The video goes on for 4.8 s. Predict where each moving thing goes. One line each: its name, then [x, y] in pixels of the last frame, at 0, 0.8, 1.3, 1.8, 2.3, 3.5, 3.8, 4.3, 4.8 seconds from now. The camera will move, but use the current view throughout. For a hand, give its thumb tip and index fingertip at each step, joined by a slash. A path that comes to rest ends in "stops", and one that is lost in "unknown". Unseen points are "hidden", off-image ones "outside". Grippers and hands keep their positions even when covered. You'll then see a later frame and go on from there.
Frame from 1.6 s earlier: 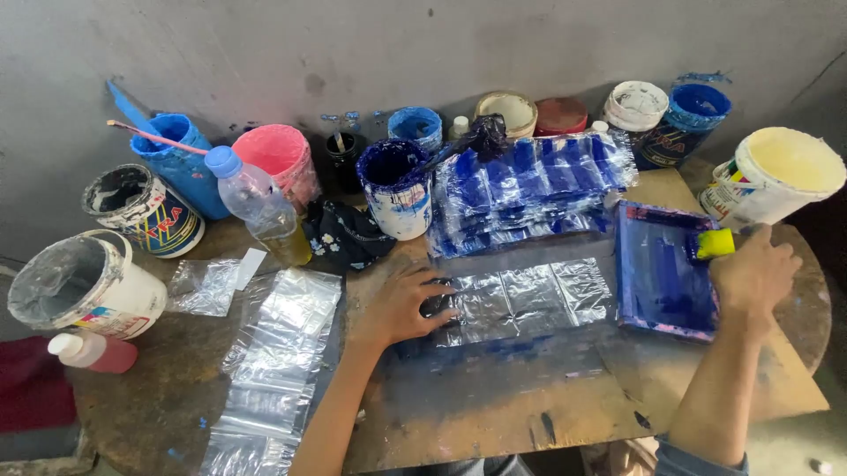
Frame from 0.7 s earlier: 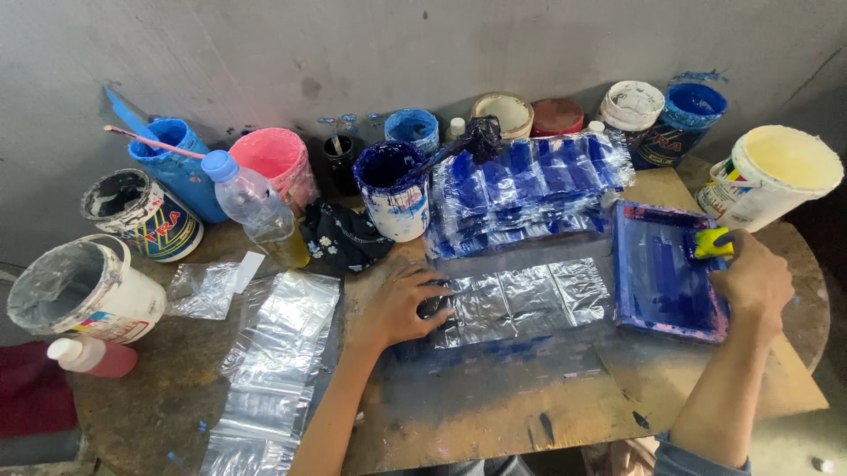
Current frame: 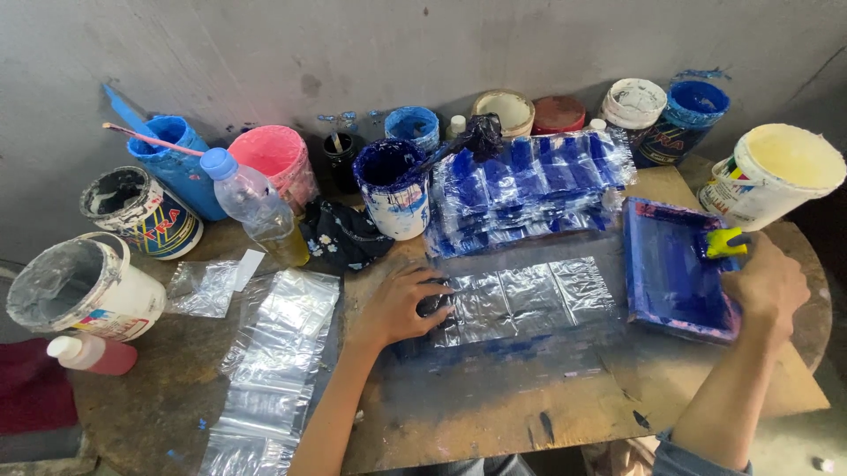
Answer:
blue screen printing frame: [680, 268] [504, 314] [432, 312] [427, 317] stops
yellow sponge squeegee: [723, 243] [533, 257] [459, 261] [455, 268] [454, 269] [455, 272] [455, 272] [451, 268] [432, 254]
left hand: [451, 310]/[450, 291] [398, 254]/[401, 252] [378, 254]/[377, 246] [380, 259]/[380, 251] [380, 263]/[380, 254] [381, 264]/[380, 254] [383, 264]/[381, 253] [374, 251]/[373, 246] [384, 248]/[388, 245]
right hand: [730, 284]/[747, 236] [540, 304]/[535, 260] [465, 300]/[469, 263] [460, 307]/[464, 267] [462, 306]/[461, 267] [458, 307]/[460, 270] [457, 295]/[459, 274] [447, 272]/[446, 249] [438, 255]/[432, 251]

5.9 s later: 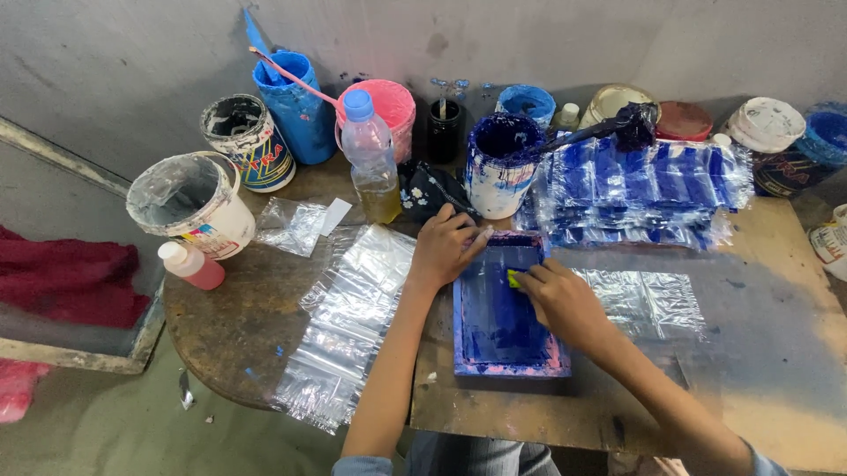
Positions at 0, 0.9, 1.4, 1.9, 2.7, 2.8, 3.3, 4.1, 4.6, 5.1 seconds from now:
yellow sponge squeegee: [516, 278] [504, 251] [493, 240] [491, 253] [495, 299] [497, 303] [504, 260] [498, 274] [497, 298] [498, 315]
right hand: [522, 287]/[517, 282] [509, 260]/[508, 253] [502, 248]/[498, 242] [498, 259]/[494, 257] [513, 304]/[503, 303] [515, 307]/[504, 306] [516, 265]/[508, 262] [504, 280]/[500, 277] [511, 305]/[500, 301] [512, 324]/[502, 319]

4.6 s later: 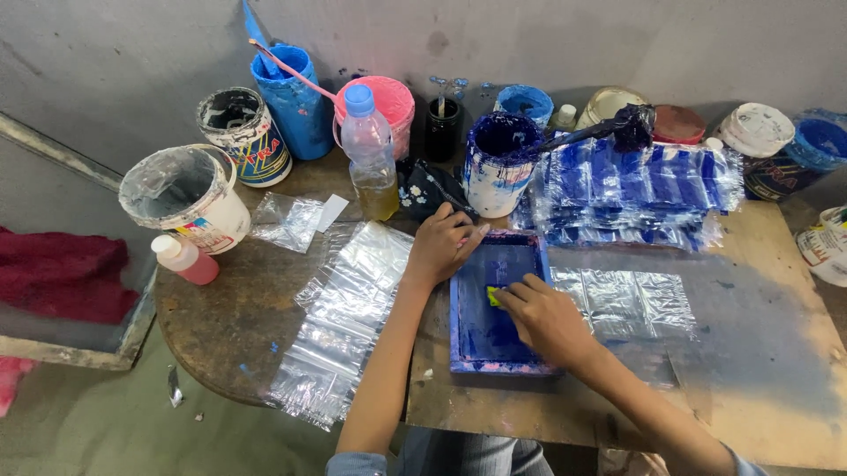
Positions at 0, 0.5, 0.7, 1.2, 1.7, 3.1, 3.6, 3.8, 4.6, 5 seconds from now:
yellow sponge squeegee: [495, 296] [495, 314] [496, 319] [496, 334] [524, 271] [532, 244] [501, 247] [499, 253] [491, 305] [498, 339]
left hand: [488, 232]/[472, 240] [487, 231]/[472, 239] [485, 230]/[475, 235] [485, 232]/[475, 236] [487, 230]/[474, 238] [473, 222]/[468, 223] [477, 225]/[470, 229] [478, 226]/[471, 228] [472, 228]/[469, 229] [470, 230]/[469, 222]
right hand: [508, 304]/[498, 299] [509, 323]/[499, 317] [513, 329]/[498, 314] [519, 353]/[498, 330] [528, 272]/[527, 264] [535, 240]/[536, 224] [507, 255]/[504, 248] [504, 259]/[502, 252] [504, 311]/[497, 309] [515, 349]/[502, 336]

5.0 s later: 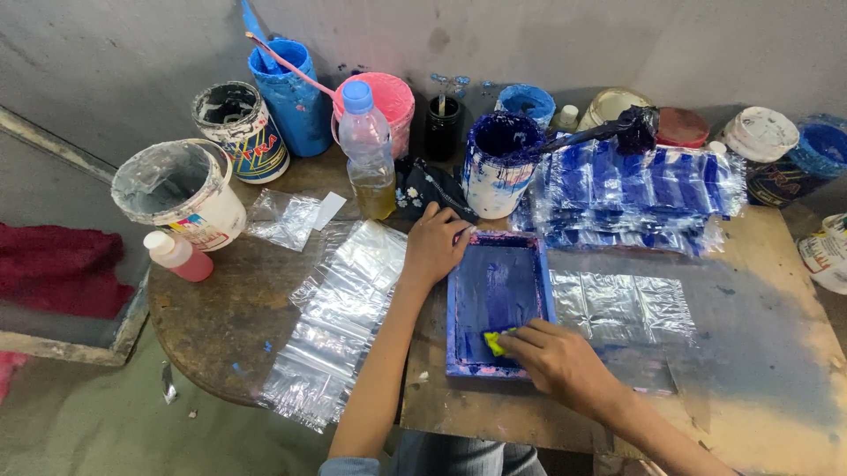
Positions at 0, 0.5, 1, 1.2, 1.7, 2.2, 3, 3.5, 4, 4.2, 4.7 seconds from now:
yellow sponge squeegee: [495, 342] [505, 252] [506, 299] [510, 328] [535, 284] [532, 260] stops
left hand: [469, 231]/[468, 222] [469, 231]/[468, 231] [471, 230]/[467, 231] [471, 231]/[467, 231] [469, 226]/[468, 225] [457, 214]/[450, 219] [465, 246]/[439, 260] [464, 242]/[436, 254] [464, 253]/[440, 241] stops
right hand: [512, 353]/[499, 339] [512, 260]/[509, 253] [524, 311]/[509, 307] [528, 342]/[514, 336] [543, 287]/[548, 270] [536, 257]/[542, 236] [576, 250]/[566, 236] [581, 254]/[571, 239] [553, 270]/[555, 247] stops

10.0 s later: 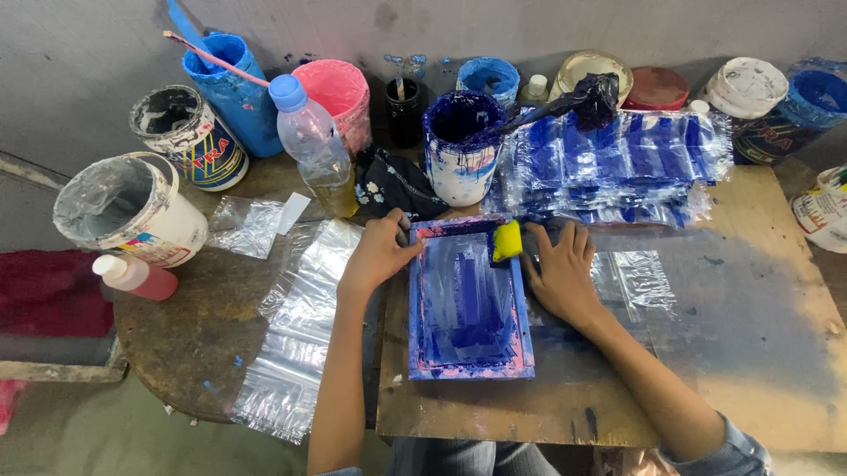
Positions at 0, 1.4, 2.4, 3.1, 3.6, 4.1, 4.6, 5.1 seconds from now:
blue screen printing frame: [468, 297] [428, 293] [468, 298] [506, 301] stops
yellow sponge squeegee: [507, 241] [475, 238] [513, 242] [541, 246] [541, 249] [540, 249] [539, 249] [539, 241]
left hand: [424, 243]/[409, 232] [397, 234]/[386, 222] [429, 235]/[419, 227] [456, 236]/[445, 227] stops
right hand: [525, 257]/[529, 231] [525, 255]/[530, 232] [543, 237]/[531, 224] [556, 227]/[548, 224] [551, 231]/[546, 228] [541, 245]/[543, 232] [537, 250]/[540, 227] [542, 242]/[538, 216]

